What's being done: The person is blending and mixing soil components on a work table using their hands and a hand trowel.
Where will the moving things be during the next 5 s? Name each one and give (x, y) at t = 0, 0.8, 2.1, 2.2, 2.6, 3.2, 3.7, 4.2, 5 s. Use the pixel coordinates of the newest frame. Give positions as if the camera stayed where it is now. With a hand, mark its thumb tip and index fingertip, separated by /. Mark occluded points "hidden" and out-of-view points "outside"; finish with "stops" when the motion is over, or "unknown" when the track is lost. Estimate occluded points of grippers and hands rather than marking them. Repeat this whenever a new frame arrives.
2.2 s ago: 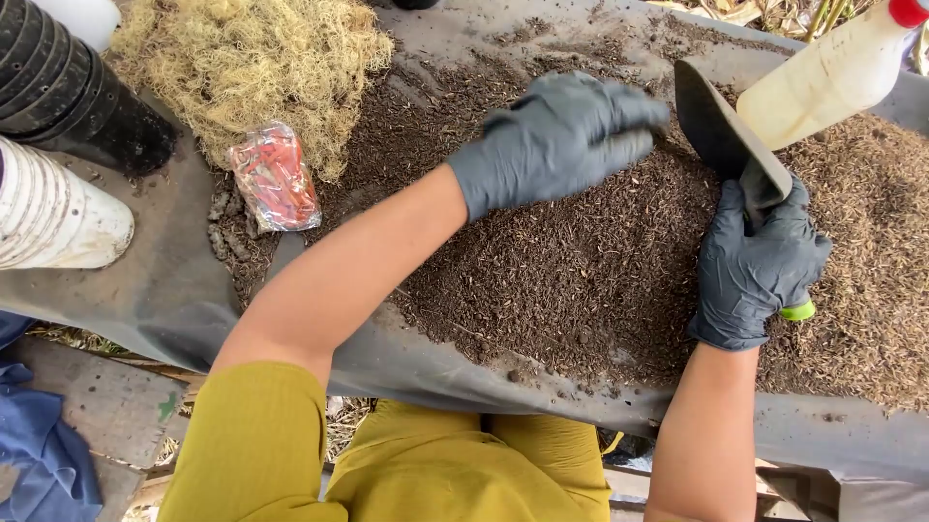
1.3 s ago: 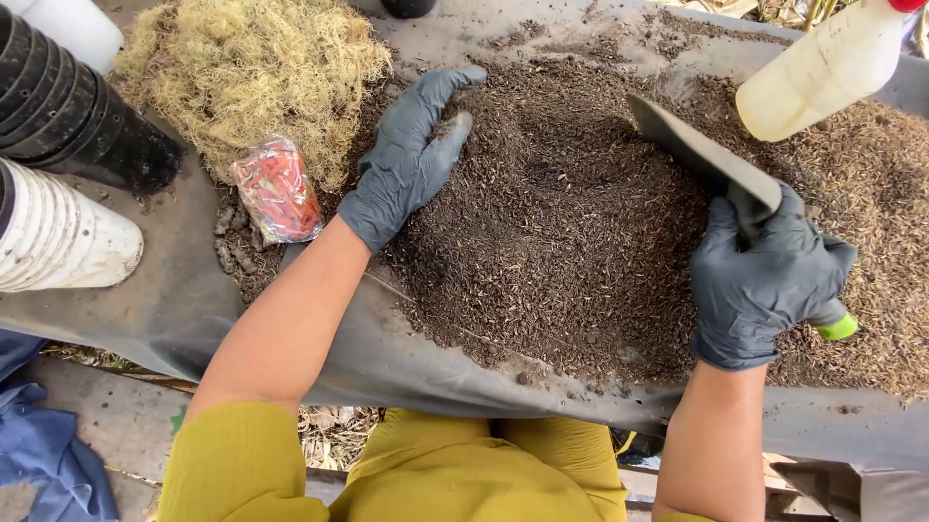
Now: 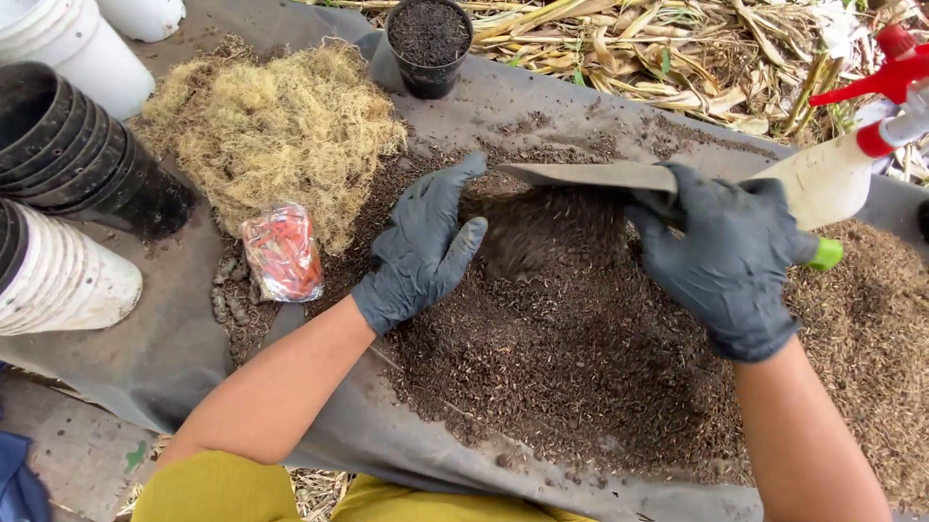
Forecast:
hand trowel with green-tipped handle: (653, 188) (747, 343) (639, 428) (632, 393) (713, 229) (626, 177) (694, 300) (851, 346) (745, 218)
pile of dark soil mix: (566, 312) (561, 321) (560, 308) (564, 303) (553, 314) (549, 311) (559, 328) (585, 315) (573, 315)
left hand: (480, 221)/(479, 157) (489, 277)/(503, 269) (469, 198)/(492, 188) (476, 198)/(494, 189) (476, 201)/(485, 172) (482, 197)/(488, 156) (518, 272)/(539, 209) (510, 268)/(526, 235) (503, 269)/(523, 233)
right hand: (629, 199)/(654, 172) (724, 343)/(762, 326) (653, 448)/(633, 400) (657, 413)/(634, 364) (687, 228)/(717, 224) (619, 187)/(633, 172) (694, 309)/(695, 269) (837, 345)/(878, 369) (734, 216)/(754, 232)

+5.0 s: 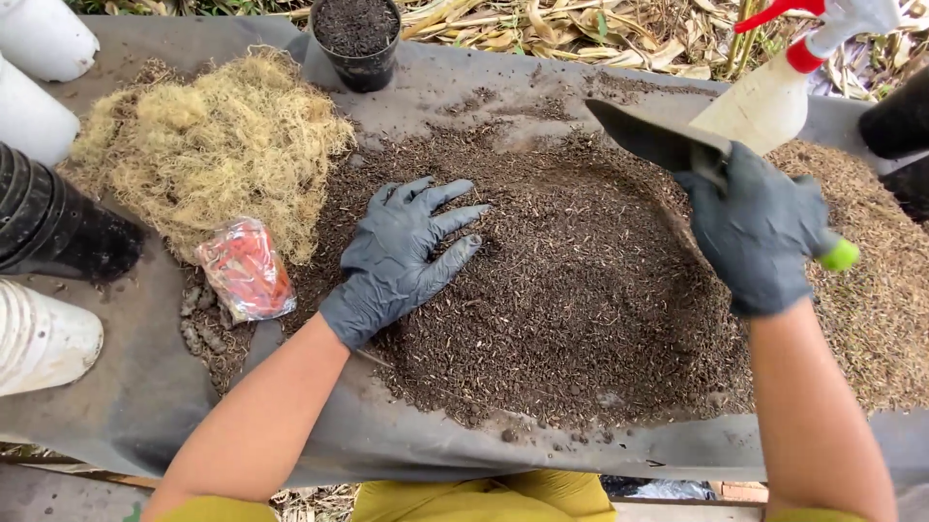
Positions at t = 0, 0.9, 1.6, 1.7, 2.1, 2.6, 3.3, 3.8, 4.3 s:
hand trowel with green-tipped handle: (700, 157) (733, 239) (723, 272) stops
pile of dark soil mix: (552, 283) (550, 282) (538, 296) (535, 291) (542, 298) (534, 301) (530, 288) (528, 293) (525, 299)
left hand: (473, 248)/(487, 209) (461, 234)/(448, 154) (518, 314)/(529, 148) (521, 297)/(537, 160) (499, 180)/(561, 106) (527, 291)/(524, 172) (485, 221)/(465, 224) (451, 224)/(472, 199) (480, 223)/(497, 188)
right hand: (689, 157)/(710, 169) (707, 233)/(734, 217) (556, 299)/(567, 186) (558, 278)/(556, 199) (578, 155)/(563, 144) (541, 290)/(536, 177) (585, 201)/(608, 215) (610, 240)/(591, 199) (593, 264)/(537, 236)

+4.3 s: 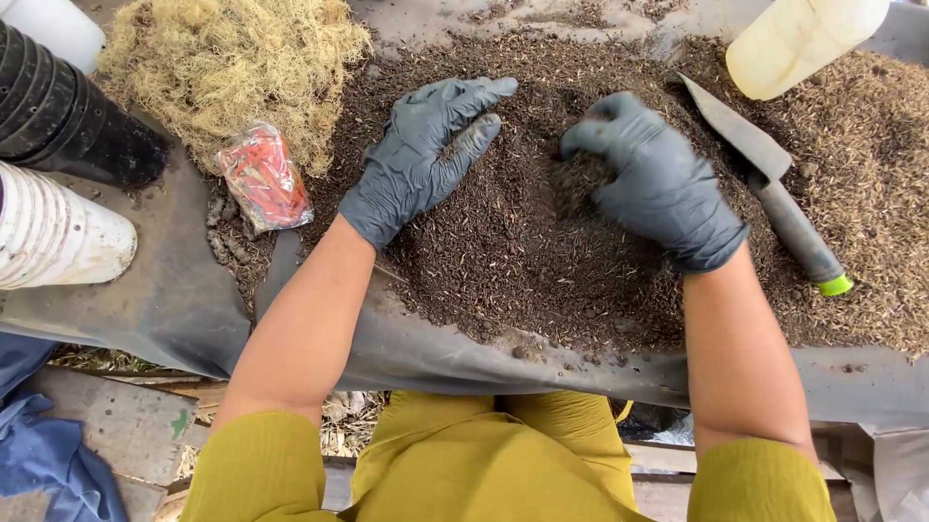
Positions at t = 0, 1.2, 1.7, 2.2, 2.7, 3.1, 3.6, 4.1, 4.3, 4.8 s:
pile of dark soil mix: (540, 210) (544, 207) (538, 206) (550, 192) (528, 217) (534, 212) (565, 202) (547, 197) (550, 200) (539, 196)
left hand: (493, 120)/(514, 82) (501, 135)/(504, 85) (499, 132)/(501, 89) (482, 123)/(495, 94) (477, 113)/(493, 87) (437, 79)/(488, 76) (432, 69)/(486, 72) (506, 171)/(499, 80) (494, 165)/(505, 91) (475, 133)/(474, 89)
right hand: (617, 179)/(558, 146) (613, 131)/(629, 114) (590, 149)/(566, 133) (519, 318)/(479, 287) (544, 176)/(502, 159) (478, 236)/(454, 179) (461, 227)/(428, 219) (572, 185)/(592, 70) (587, 171)/(578, 106) (612, 101)/(619, 63)

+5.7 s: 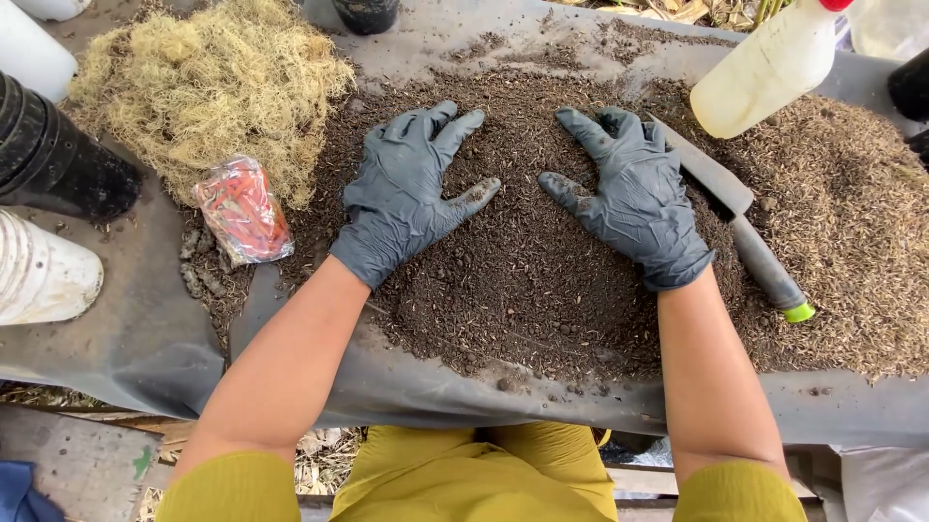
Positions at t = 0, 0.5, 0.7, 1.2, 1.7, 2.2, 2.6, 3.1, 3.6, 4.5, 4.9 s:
left hand: (495, 186)/(482, 109) (479, 176)/(482, 120) (464, 175)/(479, 124) (471, 181)/(461, 168) (462, 142)/(466, 140) (490, 178)/(480, 119) (486, 174)/(458, 154) (473, 162)/(457, 148) (487, 179)/(472, 117) (491, 202)/(499, 129) (484, 196)/(488, 146)
right hand: (545, 181)/(561, 111) (598, 165)/(581, 139) (598, 151)/(576, 129) (546, 203)/(523, 168) (529, 217)/(555, 122) (569, 169)/(586, 105) (539, 119)/(553, 70) (479, 123)/(474, 95) (584, 136)/(593, 103) (552, 173)/(544, 141) (567, 169)/(540, 142)

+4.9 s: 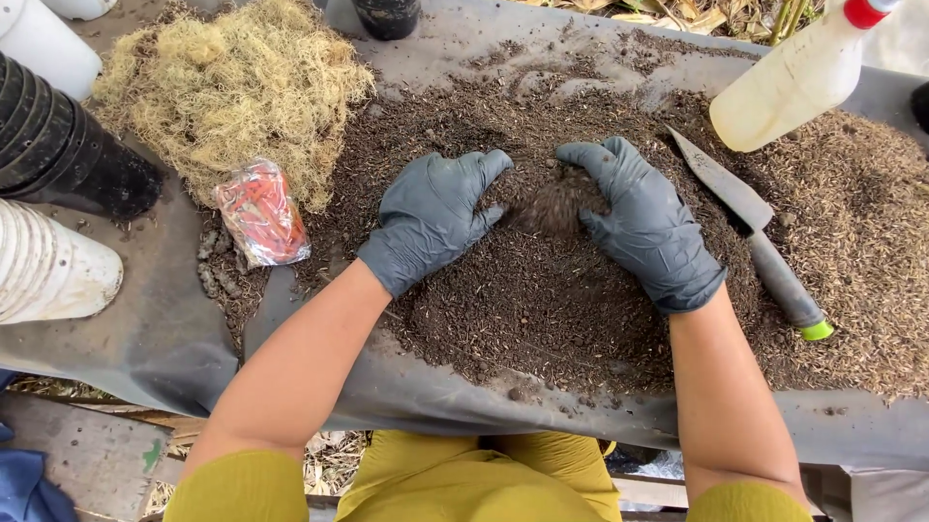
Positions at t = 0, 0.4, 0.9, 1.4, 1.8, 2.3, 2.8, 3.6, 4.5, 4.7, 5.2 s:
left hand: (500, 205)/(506, 156) (533, 264)/(529, 133) (524, 222)/(528, 138) (542, 240)/(529, 122) (500, 207)/(530, 160) (473, 183)/(503, 137) (516, 186)/(493, 123) (527, 221)/(503, 96) (487, 178)/(496, 176) (506, 187)/(492, 137) (517, 249)/(523, 136)
right hand: (586, 183)/(559, 154) (588, 283)/(602, 140) (571, 206)/(576, 128) (532, 220)/(550, 129) (579, 189)/(563, 162) (523, 244)/(541, 152) (589, 176)/(610, 122) (551, 256)/(577, 141) (557, 198)/(571, 178) (528, 253)/(531, 171) (533, 247)/(538, 168)

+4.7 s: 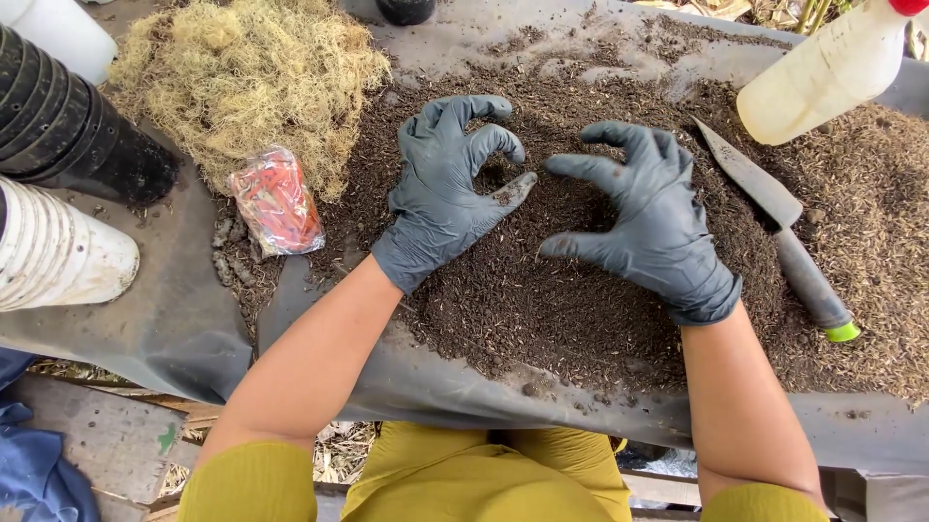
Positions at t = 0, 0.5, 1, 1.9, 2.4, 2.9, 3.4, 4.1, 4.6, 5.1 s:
hand trowel with green-tipped handle: (778, 223) (778, 223) (778, 223) (778, 223) (778, 223) (778, 223) (778, 223) (792, 223) (759, 121) (703, 112)
pile of dark soil mix: (552, 254) (562, 262) (560, 248) (560, 250) (561, 248) (562, 245) (576, 242) (599, 254) (595, 245) (586, 249)
left hand: (527, 179)/(514, 127) (535, 243)/(546, 126) (516, 191)/(529, 155) (547, 260)/(545, 89) (528, 219)/(538, 153) (517, 198)/(514, 152) (492, 151)/(500, 138) (467, 173)/(490, 157) (496, 163)/(476, 88) (465, 135)/(428, 80)
right hand: (548, 247)/(553, 162) (553, 241)/(560, 159) (617, 190)/(581, 161) (562, 253)/(592, 118) (577, 184)/(576, 146) (619, 195)/(598, 199) (651, 154)/(676, 134) (784, 237)/(800, 223) (762, 121)/(773, 152) (683, 130)/(685, 132)

